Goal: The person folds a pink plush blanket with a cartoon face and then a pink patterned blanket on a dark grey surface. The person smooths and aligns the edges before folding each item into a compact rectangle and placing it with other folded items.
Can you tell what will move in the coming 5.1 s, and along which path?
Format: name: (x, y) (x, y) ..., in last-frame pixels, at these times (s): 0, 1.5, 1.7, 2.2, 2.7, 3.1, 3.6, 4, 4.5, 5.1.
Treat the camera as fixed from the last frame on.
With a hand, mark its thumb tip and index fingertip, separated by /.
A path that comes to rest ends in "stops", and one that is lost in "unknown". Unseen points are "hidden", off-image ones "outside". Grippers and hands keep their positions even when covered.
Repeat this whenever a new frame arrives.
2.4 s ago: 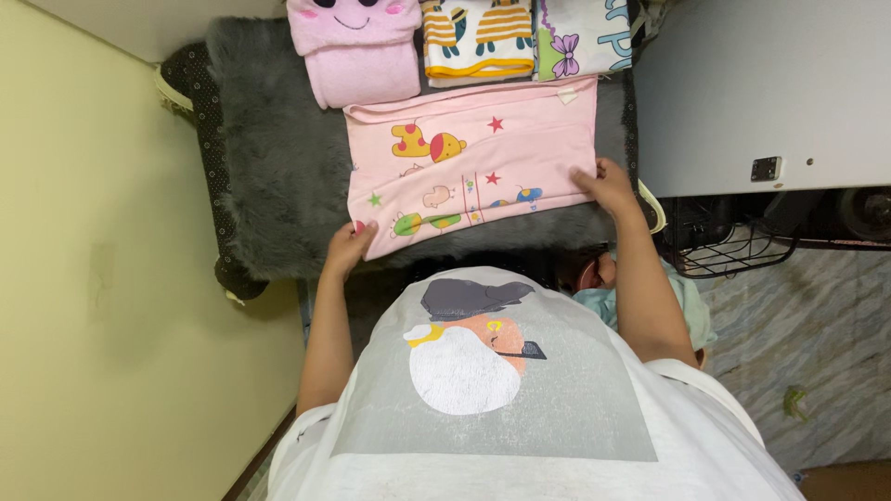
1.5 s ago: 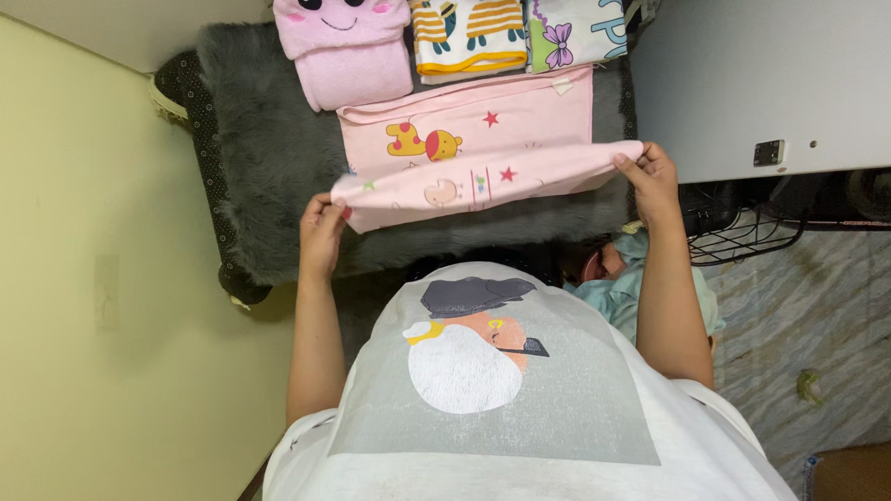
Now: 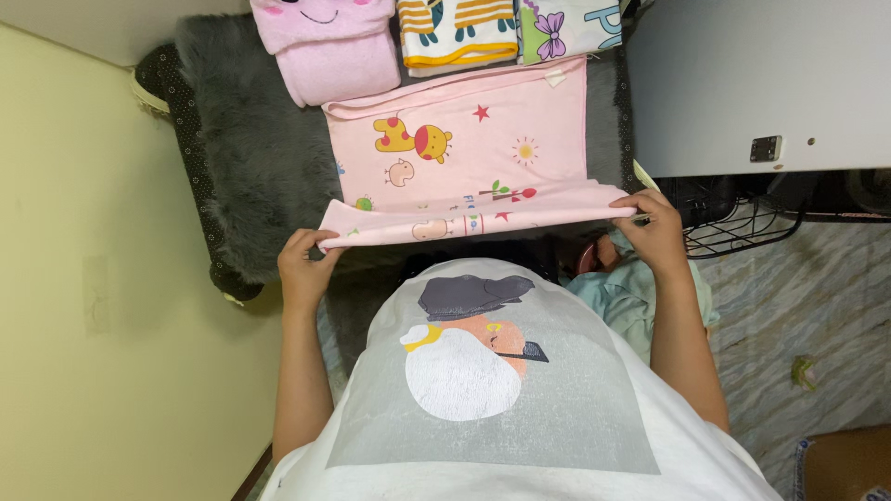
pink giraffe-patterned blanket: (465, 161) (462, 142) (461, 144) (465, 151) (468, 170) (468, 163) stops
left hand: (344, 246)/(334, 232) (341, 179)/(340, 193) (345, 183)/(340, 196) (336, 191)/(338, 200) (344, 210)/(344, 217) (339, 196)/(339, 198) (359, 187)/(347, 193) stops
right hand: (615, 220)/(615, 203) (593, 138)/(595, 145) (589, 142)/(594, 153) (603, 156)/(602, 165) (598, 182)/(599, 187) (606, 171)/(606, 173) (595, 157)/(609, 155) (585, 163)/(602, 154) (569, 188)/(572, 168) (579, 184)/(580, 166)

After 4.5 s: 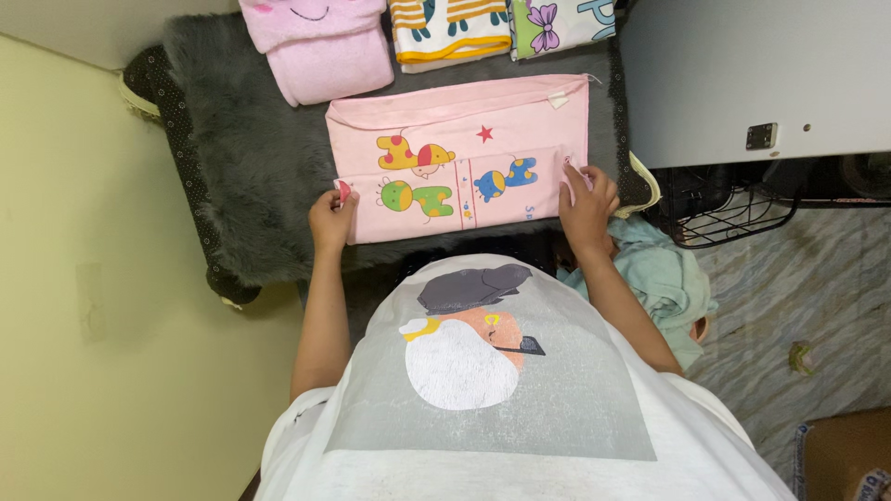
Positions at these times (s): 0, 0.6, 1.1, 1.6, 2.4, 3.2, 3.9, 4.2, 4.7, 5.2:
left hand: (355, 195)/(344, 195) (351, 193)/(344, 194) (349, 194)/(342, 196) (349, 194)/(341, 197) (332, 176)/(332, 177) (335, 177)/(337, 177) (351, 188)/(351, 205) (345, 189)/(344, 194) (344, 191)/(345, 212) (338, 184)/(338, 201)
right hand: (562, 187)/(565, 168) (572, 183)/(573, 165) (578, 173)/(582, 164) (573, 174)/(584, 167) (599, 144)/(607, 148) (591, 138)/(593, 143) (579, 155)/(598, 162) (584, 169)/(594, 171) (580, 164)/(591, 172) (582, 165)/(587, 175)

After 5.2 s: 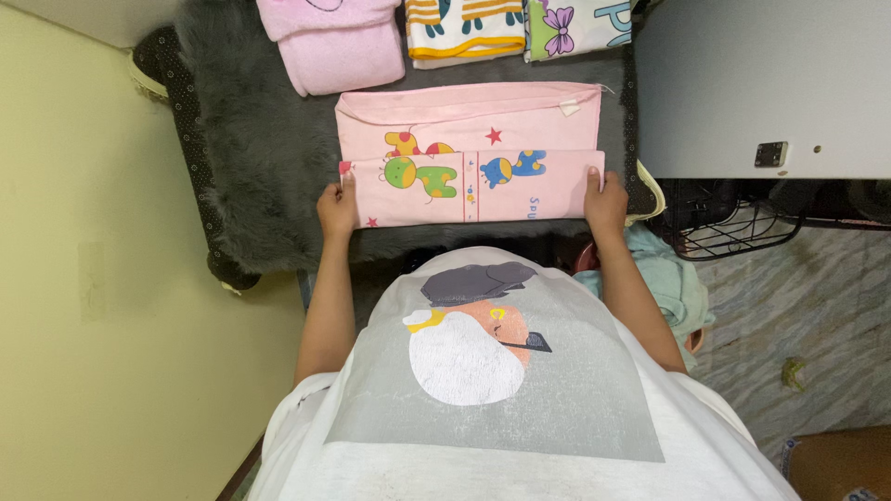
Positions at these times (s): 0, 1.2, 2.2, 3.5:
left hand: (348, 174)/(347, 191) (467, 205)/(458, 165) (400, 123)/(380, 87) (349, 183)/(339, 179)
right hand: (594, 168)/(598, 179) (488, 196)/(496, 158) (538, 110)/(562, 73) (577, 182)/(590, 164)

